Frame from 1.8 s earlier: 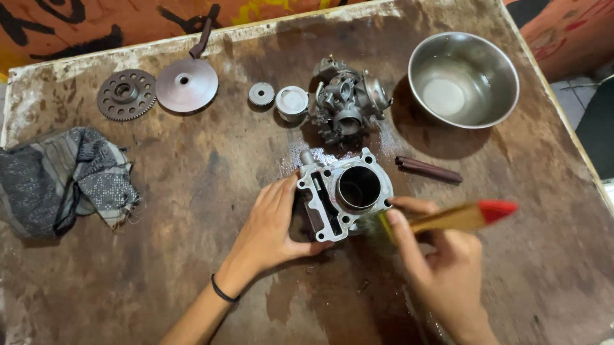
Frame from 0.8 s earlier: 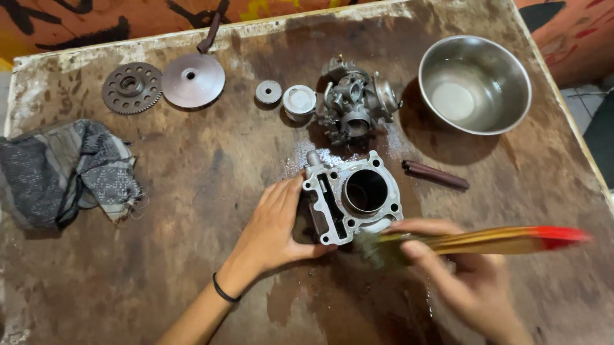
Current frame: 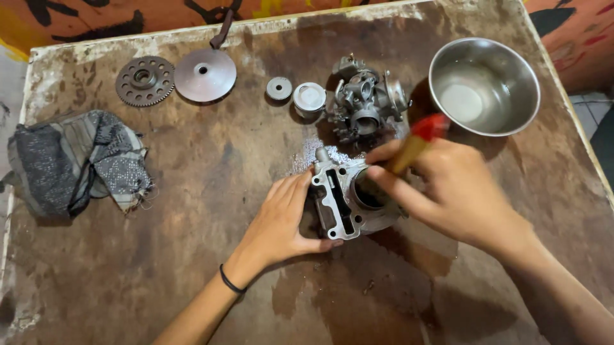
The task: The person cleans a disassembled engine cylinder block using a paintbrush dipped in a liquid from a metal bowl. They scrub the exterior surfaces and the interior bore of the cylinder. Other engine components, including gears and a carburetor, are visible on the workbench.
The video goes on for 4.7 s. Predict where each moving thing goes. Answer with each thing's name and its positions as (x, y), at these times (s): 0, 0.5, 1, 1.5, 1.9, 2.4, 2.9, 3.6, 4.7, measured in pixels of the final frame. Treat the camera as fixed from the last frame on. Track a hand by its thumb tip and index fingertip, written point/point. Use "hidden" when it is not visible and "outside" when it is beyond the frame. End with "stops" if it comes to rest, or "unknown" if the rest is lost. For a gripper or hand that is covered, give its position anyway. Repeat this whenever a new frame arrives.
paintbrush with red-tipped wooden handle: (403, 159) (385, 214) (390, 216) (456, 142) (513, 65) (560, 28) (515, 82) (436, 172) (389, 178)
right hand: (376, 174)/(374, 160) (391, 228)/(375, 204) (390, 228)/(382, 202) (459, 151)/(454, 137) (522, 57)/(533, 57) (562, 34)/(563, 23) (528, 73)/(527, 69) (428, 177)/(427, 161) (383, 176)/(386, 172)

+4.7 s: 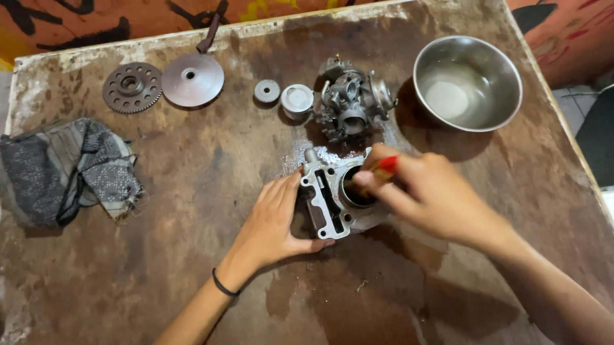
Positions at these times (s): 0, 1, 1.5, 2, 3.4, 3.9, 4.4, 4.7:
paintbrush with red-tipped wooden handle: (376, 176) (404, 162) (408, 177) (394, 222) (366, 184) (384, 202) (385, 188) (377, 184)
right hand: (370, 175)/(374, 170) (420, 153)/(418, 138) (453, 175)/(471, 159) (426, 247)/(427, 222) (365, 194)/(375, 174) (378, 221)/(377, 196) (386, 188)/(378, 170) (373, 203)/(364, 182)

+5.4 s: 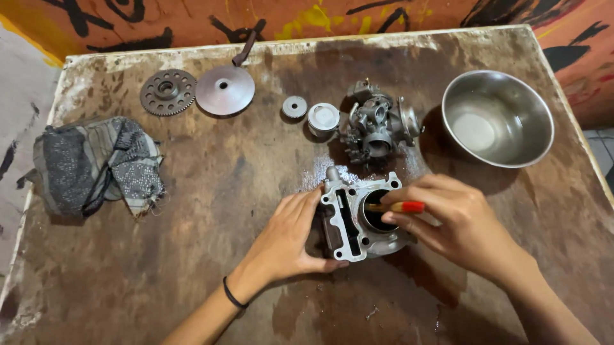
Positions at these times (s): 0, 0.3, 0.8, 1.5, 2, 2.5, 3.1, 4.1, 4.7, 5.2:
paintbrush with red-tipped wooden handle: (390, 208) (426, 190) (391, 198) (435, 183) (434, 165) (420, 188) (384, 196) (411, 186) (419, 188) (403, 192)
left hand: (340, 269)/(319, 185) (342, 268)/(321, 179) (337, 262)/(343, 208) (335, 267)/(342, 212) (337, 265)/(342, 212) (336, 267)/(343, 212) (340, 251)/(356, 224) (330, 233)/(344, 214) (347, 254)/(345, 217) (340, 243)/(346, 216)
right hand: (392, 224)/(391, 205) (431, 187)/(433, 178) (389, 204)/(386, 190) (438, 173)/(422, 168) (452, 146)/(441, 140) (429, 184)/(416, 176) (379, 201)/(375, 191) (410, 203)/(400, 196) (421, 195)/(413, 198) (402, 194)/(399, 193)

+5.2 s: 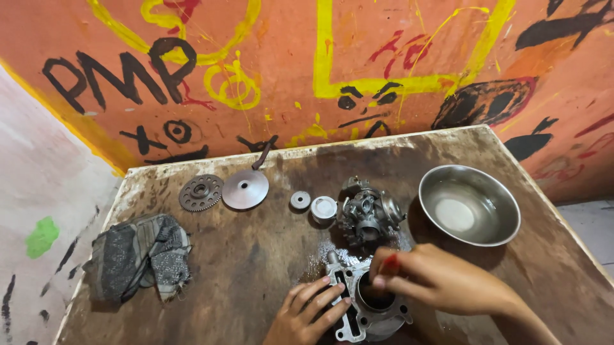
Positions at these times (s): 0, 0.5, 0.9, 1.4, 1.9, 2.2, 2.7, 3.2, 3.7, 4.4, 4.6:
paintbrush with red-tipped wooden handle: (384, 274) (378, 281) (377, 287) (382, 280) (380, 285) (379, 283) (389, 288) (392, 280) (393, 272) (385, 276) (385, 269)
left hand: (342, 325)/(346, 298) (339, 319)/(347, 298) (351, 334)/(347, 299) (352, 343)/(349, 300) (349, 342)/(348, 299) outside/(350, 302) stops
right hand: (382, 276)/(382, 275) (374, 287)/(377, 282) (377, 295)/(375, 292) (378, 284)/(377, 284) (378, 301)/(372, 288) (379, 291)/(379, 288) (396, 306)/(386, 282) (399, 290)/(392, 274) (396, 262)/(392, 266) (389, 275)/(381, 285) (390, 255)/(376, 271)

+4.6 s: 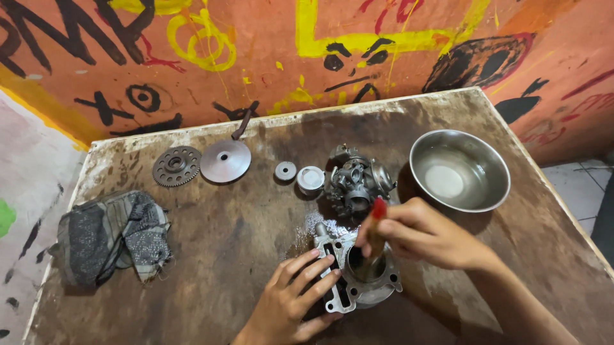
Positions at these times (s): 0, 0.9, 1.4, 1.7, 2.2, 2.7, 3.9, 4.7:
paintbrush with red-tipped wooden handle: (374, 240) (383, 247) (374, 252) (390, 241) (401, 242) (411, 255) (407, 271) (414, 266)
right hand: (380, 226)/(365, 242) (403, 228)/(387, 256) (387, 242)/(373, 258) (407, 228)/(389, 244) (424, 232)/(418, 226) (438, 268)/(448, 251) (432, 292)/(415, 260) (486, 292)/(462, 265)

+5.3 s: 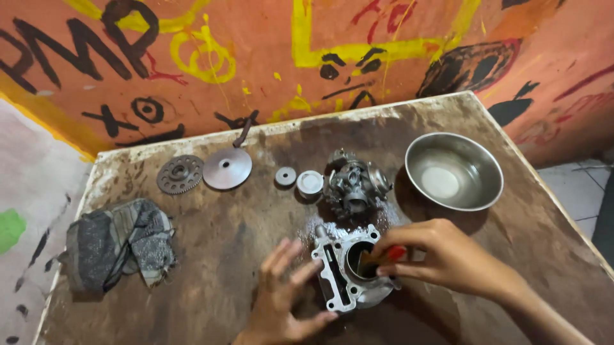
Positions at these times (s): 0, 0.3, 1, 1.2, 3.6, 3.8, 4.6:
paintbrush with red-tipped wooden handle: (380, 257) (383, 262) (379, 261) (360, 249) (371, 244) (369, 243) (363, 239)
grey patterned rag: (119, 245) (119, 245) (119, 245) (119, 245) hidden outside hidden
left hand: (335, 314)/(316, 261) (291, 215)/(298, 206) (240, 171)/(214, 146) (241, 173)/(214, 146) unknown
right hand: (383, 279)/(376, 261) (376, 276)/(374, 257) (376, 275)/(372, 255) (364, 264)/(363, 247) (362, 249)/(364, 241) (356, 244)/(361, 236) (366, 241)/(356, 232)

